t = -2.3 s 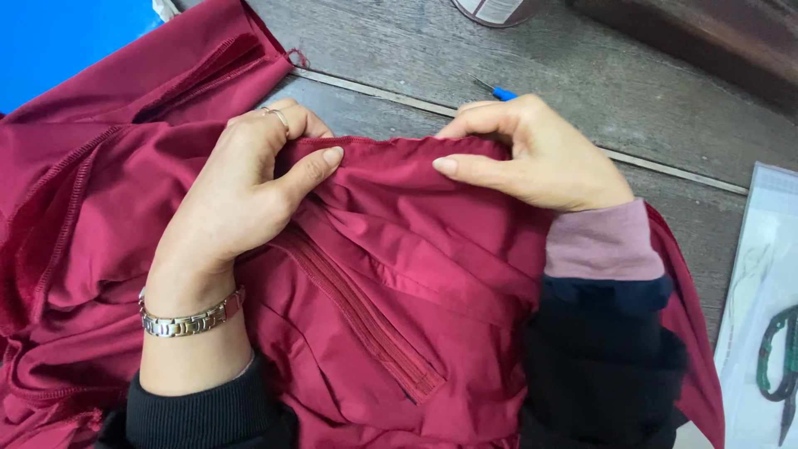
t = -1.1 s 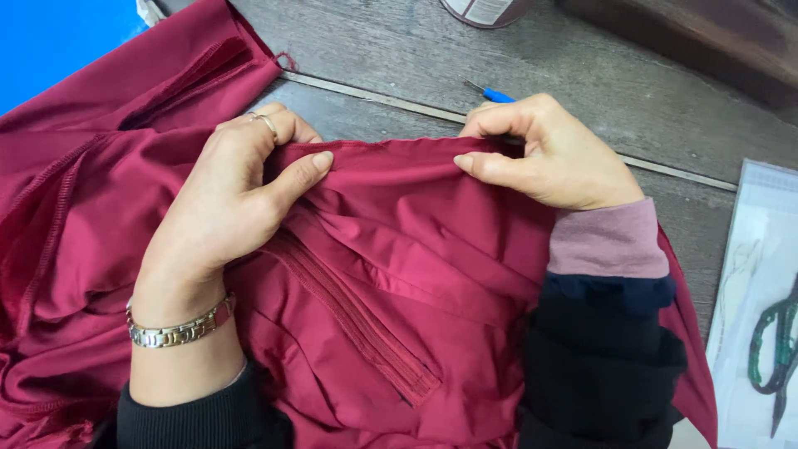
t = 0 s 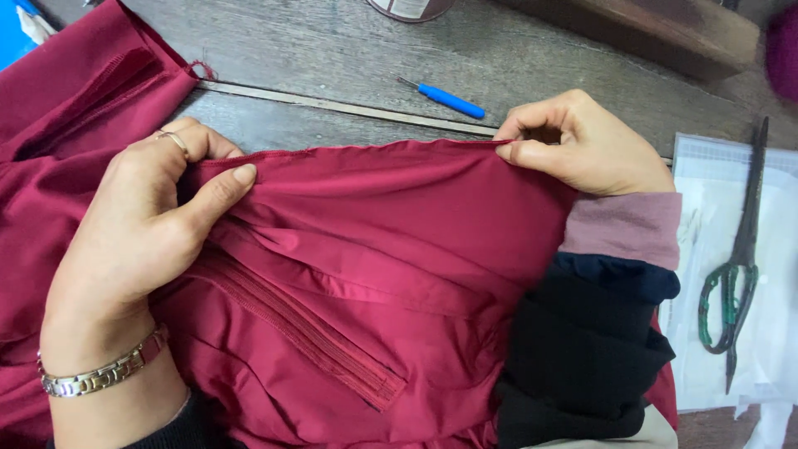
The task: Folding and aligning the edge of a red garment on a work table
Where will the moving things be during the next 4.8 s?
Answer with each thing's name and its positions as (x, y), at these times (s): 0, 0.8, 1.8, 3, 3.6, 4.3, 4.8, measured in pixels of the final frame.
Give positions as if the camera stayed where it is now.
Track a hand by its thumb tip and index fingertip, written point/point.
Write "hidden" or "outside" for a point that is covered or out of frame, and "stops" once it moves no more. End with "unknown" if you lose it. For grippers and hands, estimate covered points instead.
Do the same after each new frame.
left hand: (249, 172)/(242, 180) (252, 169)/(242, 175) (259, 152)/(260, 175) (247, 132)/(229, 147) (244, 128)/(229, 158) (277, 156)/(269, 170) (264, 151)/(258, 164)
right hand: (502, 152)/(495, 165) (478, 165)/(469, 170) (298, 162)/(290, 163) (289, 165)/(289, 170) (297, 167)/(298, 178) (299, 168)/(303, 176) (316, 166)/(293, 148)

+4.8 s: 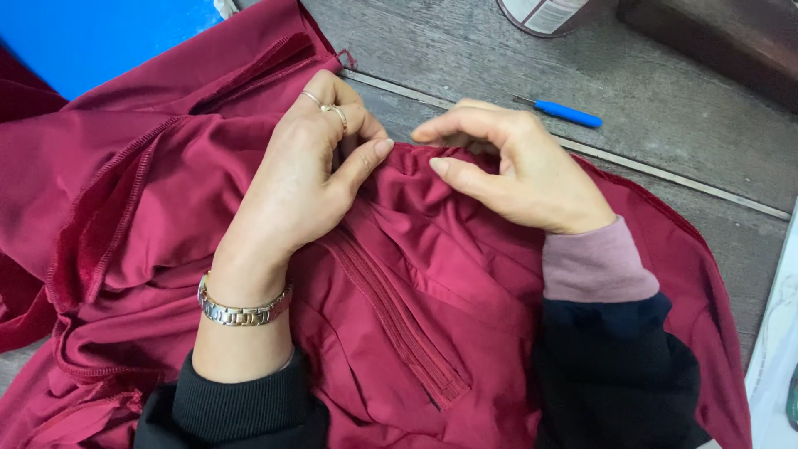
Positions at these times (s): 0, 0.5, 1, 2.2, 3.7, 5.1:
left hand: (390, 143)/(381, 154) (403, 159)/(393, 165) (383, 143)/(377, 162) (386, 153)/(379, 163) (396, 162)/(393, 168) (379, 154)/(374, 163)
right hand: (433, 165)/(413, 145) (415, 164)/(416, 171) (455, 161)/(437, 160) (455, 160)/(452, 170) (411, 171)/(402, 166) (487, 163)/(482, 171)

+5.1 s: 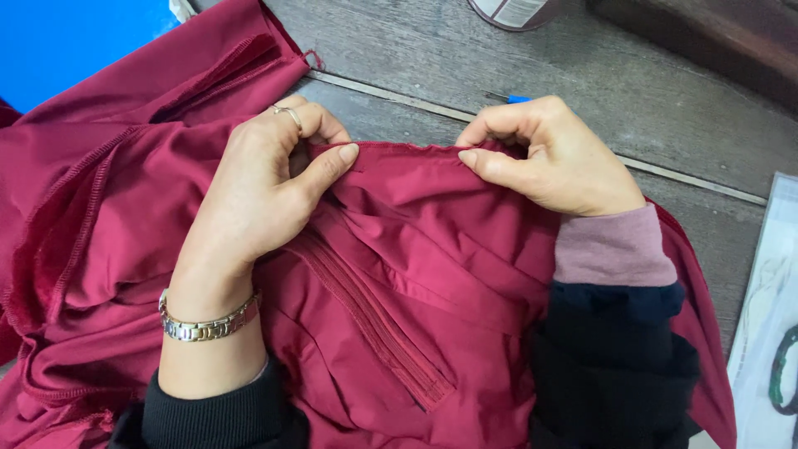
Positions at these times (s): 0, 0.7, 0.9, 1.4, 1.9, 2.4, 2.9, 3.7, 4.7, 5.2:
left hand: (352, 151)/(348, 160) (350, 150)/(344, 162) (351, 151)/(347, 160) (349, 151)/(343, 161) (350, 152)/(344, 164) (347, 150)/(342, 162) (340, 149)/(337, 160) (333, 149)/(328, 160) stops
right hand: (464, 155)/(459, 164) (447, 168)/(422, 148) (417, 162)/(404, 152) (442, 153)/(439, 164) (469, 161)/(465, 167) (497, 159)/(489, 165) (524, 157)/(506, 161) (524, 163)/(511, 169) (490, 166)/(477, 170) (520, 165)/(510, 172)

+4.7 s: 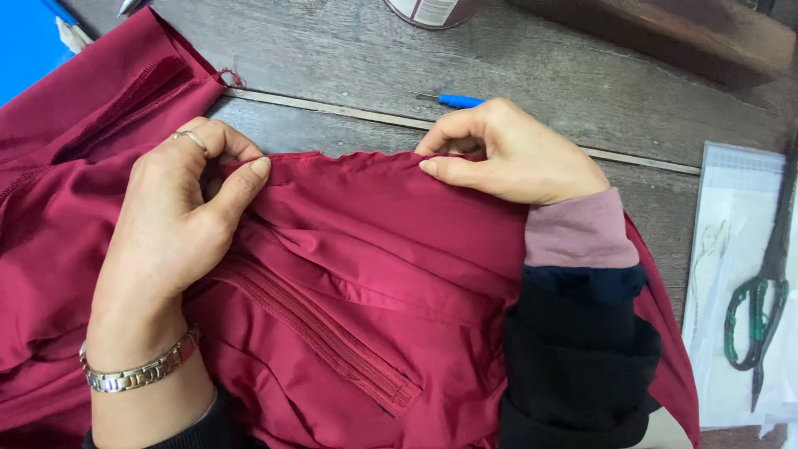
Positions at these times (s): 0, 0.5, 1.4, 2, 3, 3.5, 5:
left hand: (260, 167)/(256, 177) (256, 167)/(252, 179) (243, 165)/(244, 174) (249, 166)/(246, 175) (249, 167)/(245, 176) (260, 166)/(256, 170) (273, 152)/(277, 154)
right hand: (427, 167)/(417, 171) (458, 162)/(450, 170) (482, 149)/(462, 154) (446, 170)/(436, 179) (472, 168)/(452, 175) (505, 182)/(497, 177) (324, 168)/(312, 160)

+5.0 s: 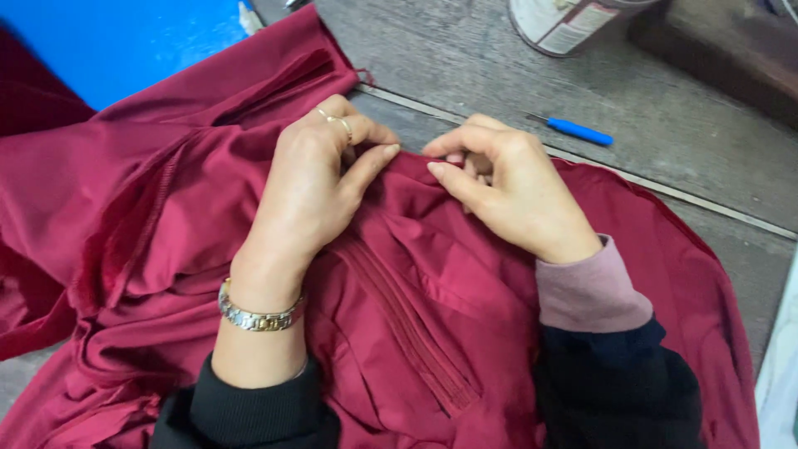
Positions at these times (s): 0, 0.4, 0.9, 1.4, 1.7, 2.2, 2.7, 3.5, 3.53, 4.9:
left hand: (394, 148)/(395, 150) (396, 146)/(396, 146) (403, 132)/(385, 150) (408, 132)/(386, 157) (406, 131)/(382, 156) (396, 119)/(373, 148) (418, 159)/(410, 172) (402, 153)/(391, 174) (400, 152)/(389, 174) (388, 150)/(374, 174)
right hand: (432, 170)/(421, 161) (428, 173)/(421, 167) (424, 169)/(416, 166) (430, 174)/(431, 186) (433, 181)/(432, 189) (478, 174)/(478, 185) (464, 175)/(445, 162) (480, 173)/(460, 175) (485, 172)/(458, 172) (478, 179)/(468, 179)

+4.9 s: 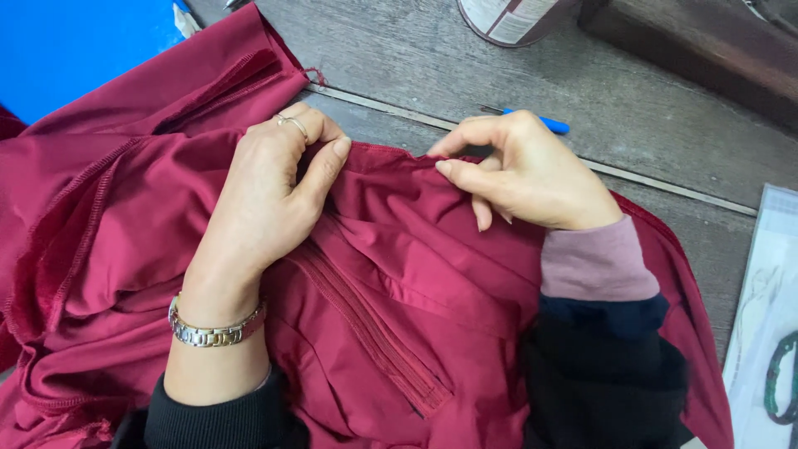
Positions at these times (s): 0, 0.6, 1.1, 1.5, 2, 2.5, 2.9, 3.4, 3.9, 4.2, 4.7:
left hand: (344, 142)/(331, 168) (328, 135)/(325, 154) stops
right hand: (441, 167)/(432, 169) (530, 148)/(504, 152) (463, 175)/(444, 163) (487, 169)/(481, 176) (529, 167)/(501, 168) (506, 172)/(498, 182) (533, 174)/(529, 181) (540, 161)/(516, 160) (524, 169)/(514, 175) (540, 169)/(530, 176) (559, 163)/(535, 165)

